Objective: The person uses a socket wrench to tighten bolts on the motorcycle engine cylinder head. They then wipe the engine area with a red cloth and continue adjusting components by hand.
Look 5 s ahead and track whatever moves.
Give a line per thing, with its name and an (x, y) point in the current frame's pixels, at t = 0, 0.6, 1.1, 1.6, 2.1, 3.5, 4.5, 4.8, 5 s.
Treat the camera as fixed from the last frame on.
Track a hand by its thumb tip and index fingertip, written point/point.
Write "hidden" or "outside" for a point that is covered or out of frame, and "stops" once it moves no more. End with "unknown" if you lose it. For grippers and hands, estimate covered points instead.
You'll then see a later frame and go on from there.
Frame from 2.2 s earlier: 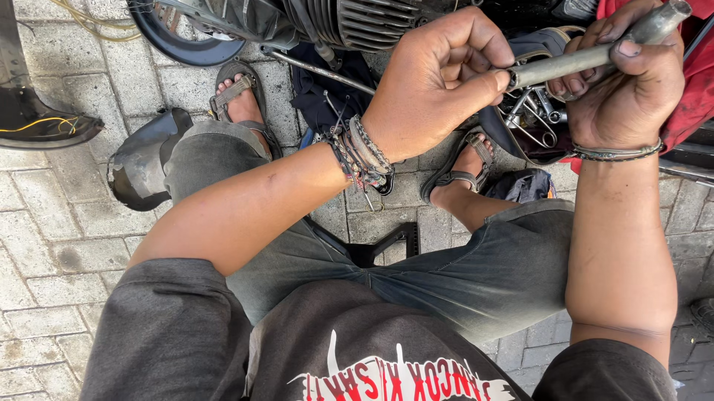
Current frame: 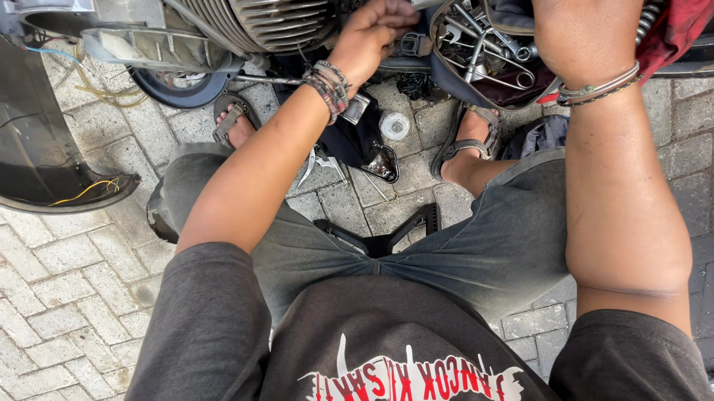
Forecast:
grey T-shaped socket wrench: (430, 3) outside outside outside outside outside outside outside outside
left hand: (391, 38)/(412, 13) (383, 48)/(384, 27) outside outside outside outside outside outside outside

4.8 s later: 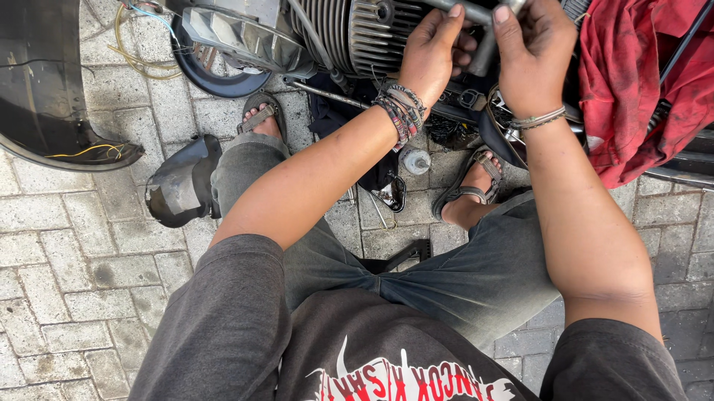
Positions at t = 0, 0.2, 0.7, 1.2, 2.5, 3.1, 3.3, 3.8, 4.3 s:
grey T-shaped socket wrench: (474, 12) (480, 12) (472, 17) (483, 13) (566, 58) (560, 64) (560, 66) (567, 59) (567, 59)
left hand: (457, 7)/(468, 29) (462, 9)/(471, 29) (456, 6)/(464, 30) (465, 8)/(476, 27) (496, 112)/(509, 103) (529, 106)/(528, 104) (526, 102)/(528, 102) (520, 82)/(523, 83) (516, 80)/(524, 79)
right hand: (500, 6)/(505, 21) (496, 17)/(513, 27) (488, 16)/(499, 24) (500, 21)/(514, 22) (606, 52)/(622, 66) (585, 64)/(614, 56) (601, 61)/(623, 46) (540, 116)/(547, 109) (530, 146)/(516, 145)

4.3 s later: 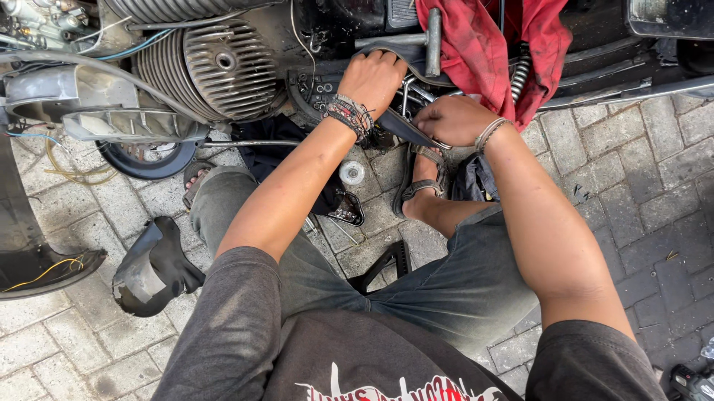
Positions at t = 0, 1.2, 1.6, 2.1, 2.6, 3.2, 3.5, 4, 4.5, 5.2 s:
chrome Y-shaped socket wrench: hidden (368, 59) (293, 39) (263, 37) (281, 37) (269, 40) (278, 39) (270, 37) (282, 40) (266, 39)
left hand: (389, 75)/(395, 71) (321, 76)/(336, 75) (283, 93)/(289, 94) (279, 117)/(263, 68) (279, 119)/(266, 73) (283, 122)/(266, 78) (281, 117)/(268, 76) (271, 103)/(209, 32) (274, 101)/(211, 32) (275, 97)/(210, 31)
right hand: (421, 125)/(414, 129) (371, 90)/(361, 64) (300, 44)/(290, 40) (265, 38)/(257, 35) (277, 40)/(270, 31) (271, 44)/(259, 41) (275, 41)/(267, 32) (276, 42)/(261, 44) (279, 41)/(272, 38) (268, 43)/(262, 52)

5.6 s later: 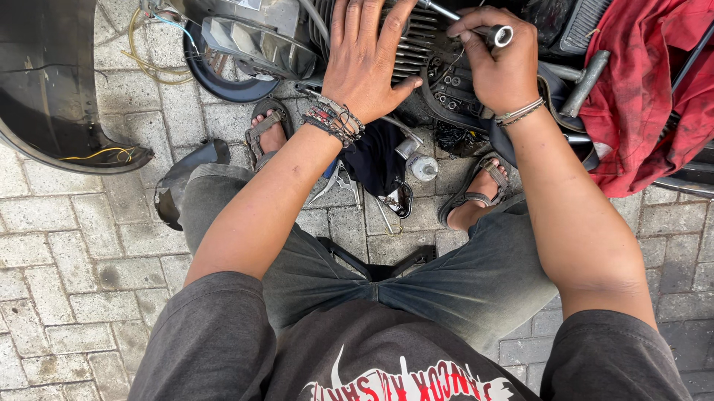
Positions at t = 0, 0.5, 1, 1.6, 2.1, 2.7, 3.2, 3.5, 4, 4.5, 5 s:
chrome Y-shaped socket wrench: (469, 23) (471, 18) (468, 27) (469, 24) (469, 23) (465, 29) (468, 23) (478, 20) (479, 15) (481, 10) (484, 7)
left hand: (420, 79)/outside (420, 80)/outside (420, 80)/outside (420, 80)/outside (420, 79)/(407, 0) (419, 81)/outside (418, 80)/(405, 7) (420, 79)/(406, 6) (421, 80)/(406, 8) (458, 57)/(473, 21) (446, 11)/(457, 1)
right hand: (462, 33)/(454, 32) (471, 25)/(459, 19) (466, 28)/(450, 36) (469, 30)/(459, 24) (464, 26)/(452, 22) (466, 31)/(449, 36) (461, 28)/(450, 20) (473, 27)/(476, 33) (485, 15)/(483, 21) (489, 14)/(491, 19) (490, 7)/(495, 18)

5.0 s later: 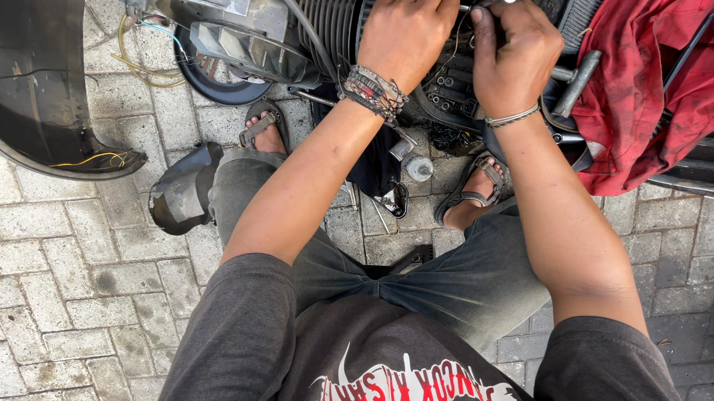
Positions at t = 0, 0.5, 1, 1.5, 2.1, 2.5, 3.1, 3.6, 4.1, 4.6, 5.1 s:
chrome Y-shaped socket wrench: (474, 8) (475, 9) (470, 13) (468, 16) (454, 26) (467, 25) (461, 22) (458, 35) (465, 71) (453, 83) (469, 39)
left hand: (436, 12)/(447, 2) (466, 49)/(463, 46) (460, 18)/(472, 20) (463, 22)/(471, 24) (448, 29)/(455, 44) (457, 31)/(471, 30) (454, 37)/(460, 26) (455, 46)/(462, 41) (457, 77)/(462, 72) (435, 97)/(445, 81) (413, 81)/outside
right hand: (480, 8)/(485, 20) (481, 12)/(488, 19) (482, 12)/(486, 21) (477, 22)/(479, 15) (465, 22)/(475, 28) (474, 26)/(473, 22) (471, 23)/(474, 28) (474, 22)/(480, 28) (498, 69)/(498, 62) (451, 98)/(448, 72) (458, 38)/(462, 33)

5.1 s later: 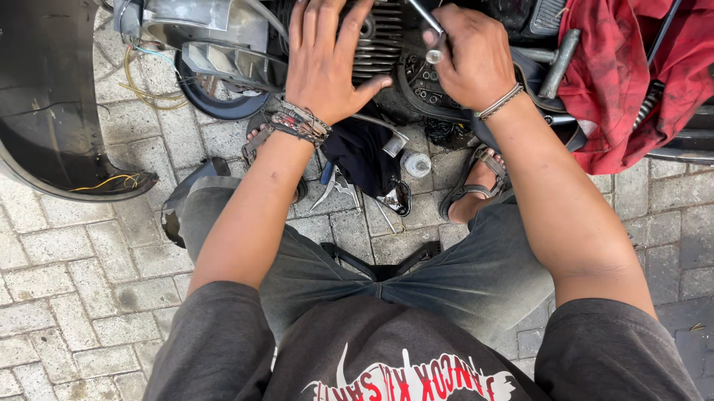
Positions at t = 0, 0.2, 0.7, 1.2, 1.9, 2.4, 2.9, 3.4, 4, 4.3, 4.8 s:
chrome Y-shaped socket wrench: (440, 31) (443, 31) (428, 24) (424, 16) (429, 21) (431, 16) (428, 19) (429, 10) (427, 17) stops
right hand: (427, 31)/(433, 27) (434, 32)/(430, 18) (424, 28)/(408, 8) (418, 17)/(415, 32) (415, 23)/(407, 1) (416, 14)/(408, 10) (423, 20)/outside (423, 12)/(416, 1) (425, 23)/(411, 9) (423, 26)/(414, 10) (431, 25)/(419, 19)

